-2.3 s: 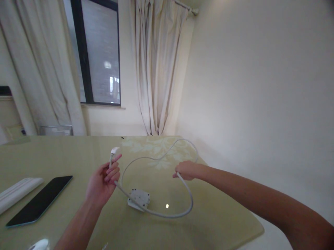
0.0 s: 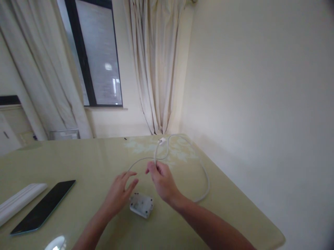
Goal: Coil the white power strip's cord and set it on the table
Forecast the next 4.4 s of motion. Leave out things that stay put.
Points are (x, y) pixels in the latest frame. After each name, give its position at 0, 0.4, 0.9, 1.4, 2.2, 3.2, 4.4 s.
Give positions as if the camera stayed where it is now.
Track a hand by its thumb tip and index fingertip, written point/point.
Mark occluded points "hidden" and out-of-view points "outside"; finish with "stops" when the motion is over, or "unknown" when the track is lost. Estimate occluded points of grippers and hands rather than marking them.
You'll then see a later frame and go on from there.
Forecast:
white power strip with cord: (141, 205) (143, 208) (117, 188) (134, 191) (133, 181) (134, 146) (131, 156)
left hand: (141, 180)/(139, 176) (133, 180)/(128, 175) (146, 194)/(155, 187) (152, 223)/(163, 216) (127, 193)/(123, 180) (127, 152)/(126, 152) (110, 144)/(108, 147)
right hand: (148, 161)/(145, 173) (173, 131)/(168, 145) (184, 128)/(180, 140) (184, 129)/(178, 141) (181, 129)/(173, 129) (166, 135)/(160, 140) (150, 152)/(149, 161)

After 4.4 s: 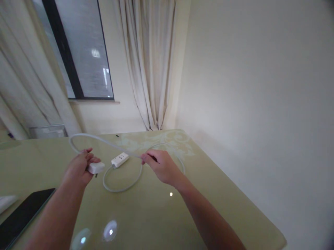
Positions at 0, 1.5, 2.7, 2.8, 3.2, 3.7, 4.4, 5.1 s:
white power strip with cord: (120, 160) (131, 154) (118, 161) (118, 160) (124, 162) (114, 160) (115, 161) (117, 160)
left hand: (95, 145)/(92, 150) (123, 145)/(124, 145) (60, 144)/(54, 149) (62, 145)/(58, 149) (126, 151)/(118, 161) (144, 152)/(139, 160) (83, 140)/(77, 147) (114, 140)/(109, 147)
right hand: (142, 155)/(142, 165) (136, 159)/(138, 160) (135, 174)/(140, 172) (138, 173)/(147, 171) (143, 168)/(152, 168) (151, 158)/(148, 156) (163, 151)/(168, 151) (177, 137)/(181, 135)

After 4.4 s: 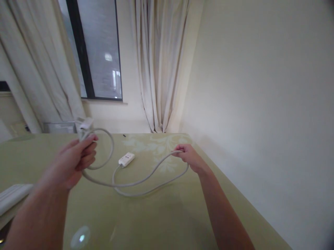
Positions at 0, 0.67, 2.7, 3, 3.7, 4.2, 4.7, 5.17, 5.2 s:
white power strip with cord: (126, 159) (129, 158) (227, 169) (189, 170) (181, 165) (177, 190) (169, 188) (140, 158) (140, 158)
left hand: (101, 137)/(95, 143) (128, 139)/(123, 146) (49, 138)/(35, 151) (98, 134)/(86, 142) (108, 131)/(94, 145) (121, 136)/(109, 150) (111, 135)/(101, 148) (128, 146)/(119, 155) (130, 147)/(119, 157)
right hand: (171, 153)/(175, 154) (185, 140)/(188, 139) (196, 139)/(199, 143) (179, 160)/(184, 154) (181, 160)/(186, 155) (175, 193)/(167, 173) (169, 190)/(167, 173) (167, 158)/(170, 157) (168, 157)/(171, 157)

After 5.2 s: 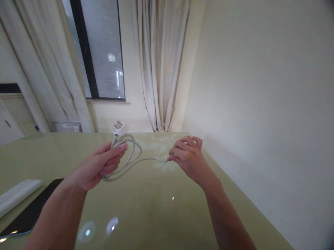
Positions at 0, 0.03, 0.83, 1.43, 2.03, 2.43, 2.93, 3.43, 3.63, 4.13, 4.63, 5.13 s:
white power strip with cord: (140, 157) (140, 157) (191, 155) (163, 147) (165, 231) (150, 208) (147, 210) (142, 203) (153, 199) (172, 211) (200, 222) (204, 238)
left hand: (128, 145)/(119, 154) (130, 146)/(119, 155) (110, 135)/(114, 147) (158, 169)/(158, 188) (156, 151)/(162, 168) (152, 148)/(155, 166) (139, 146)/(135, 162) (143, 144)/(138, 155) (142, 140)/(150, 151) (112, 130)/(115, 148) (109, 131)/(109, 146) (146, 147)/(156, 150)
right hand: (168, 157)/(171, 157) (168, 157)/(171, 156) (185, 139)/(188, 137) (200, 141)/(200, 123) (186, 157)/(181, 153) (165, 156)/(164, 154) (154, 154)/(157, 141) (166, 145)/(169, 150) (169, 144)/(171, 146) (174, 140)/(173, 146) (187, 133)/(187, 143) (171, 144)/(176, 150)

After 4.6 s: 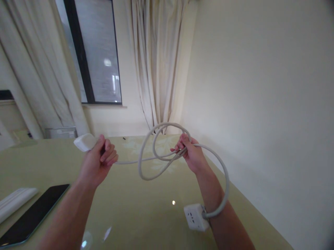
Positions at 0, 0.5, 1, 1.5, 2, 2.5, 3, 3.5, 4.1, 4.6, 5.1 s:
white power strip with cord: (196, 217) (200, 232) (175, 241) (154, 194) (145, 198) (148, 204) (156, 187) (142, 153) (171, 140) (176, 151) (179, 155)
left hand: (108, 135)/(108, 149) (144, 149)/(154, 152) (169, 166)/(177, 177) (116, 141)/(111, 149) (127, 138)/(140, 148) (139, 143)/(134, 159) (124, 138)/(121, 158) (110, 142)/(115, 164) (148, 153)/(142, 161) (157, 169)/(155, 166) (158, 172)/(157, 167)
right hand: (182, 134)/(183, 144) (168, 145)/(172, 151) (172, 144)/(174, 148) (157, 149)/(152, 151) (166, 140)/(163, 149) (176, 136)/(170, 152) (174, 137)/(172, 140) (151, 150)/(139, 163) (162, 144)/(166, 147) (174, 147)/(173, 149) (178, 153)/(178, 154)

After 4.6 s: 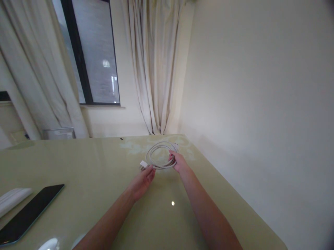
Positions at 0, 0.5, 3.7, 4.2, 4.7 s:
white power strip with cord: (171, 150) (175, 154) (181, 155) stops
right hand: (170, 147)/(169, 148) (175, 152)/(175, 154) (124, 200)/(130, 195) (152, 156)/(151, 155) (167, 168)/(172, 167)

